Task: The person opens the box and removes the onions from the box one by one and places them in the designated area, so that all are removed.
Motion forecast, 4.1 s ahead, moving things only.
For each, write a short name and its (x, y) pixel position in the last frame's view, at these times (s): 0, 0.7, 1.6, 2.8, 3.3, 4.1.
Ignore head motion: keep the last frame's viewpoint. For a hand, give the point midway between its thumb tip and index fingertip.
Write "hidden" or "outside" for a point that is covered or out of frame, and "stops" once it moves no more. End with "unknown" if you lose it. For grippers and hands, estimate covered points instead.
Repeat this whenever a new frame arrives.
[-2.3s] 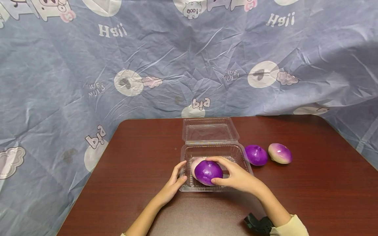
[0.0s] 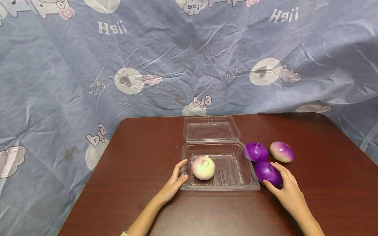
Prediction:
right hand: (272, 171) (273, 170) (272, 167) (209, 158) (205, 164) (204, 169)

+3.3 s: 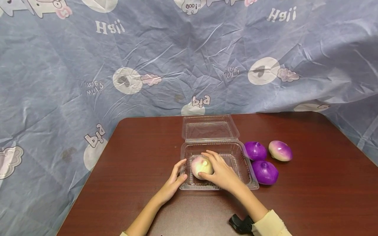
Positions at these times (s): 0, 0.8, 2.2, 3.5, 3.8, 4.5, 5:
pale white-pink onion: (203, 167) (202, 170) (222, 160) (286, 166) (293, 168) (290, 172) (289, 172)
right hand: (204, 164) (203, 168) (223, 160) (291, 165) (299, 165) (294, 168) (294, 167)

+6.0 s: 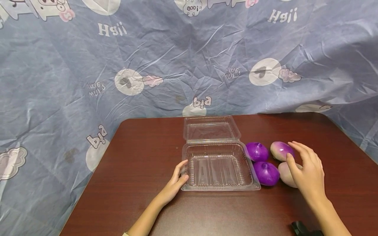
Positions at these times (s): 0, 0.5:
right hand: (293, 148) (275, 143)

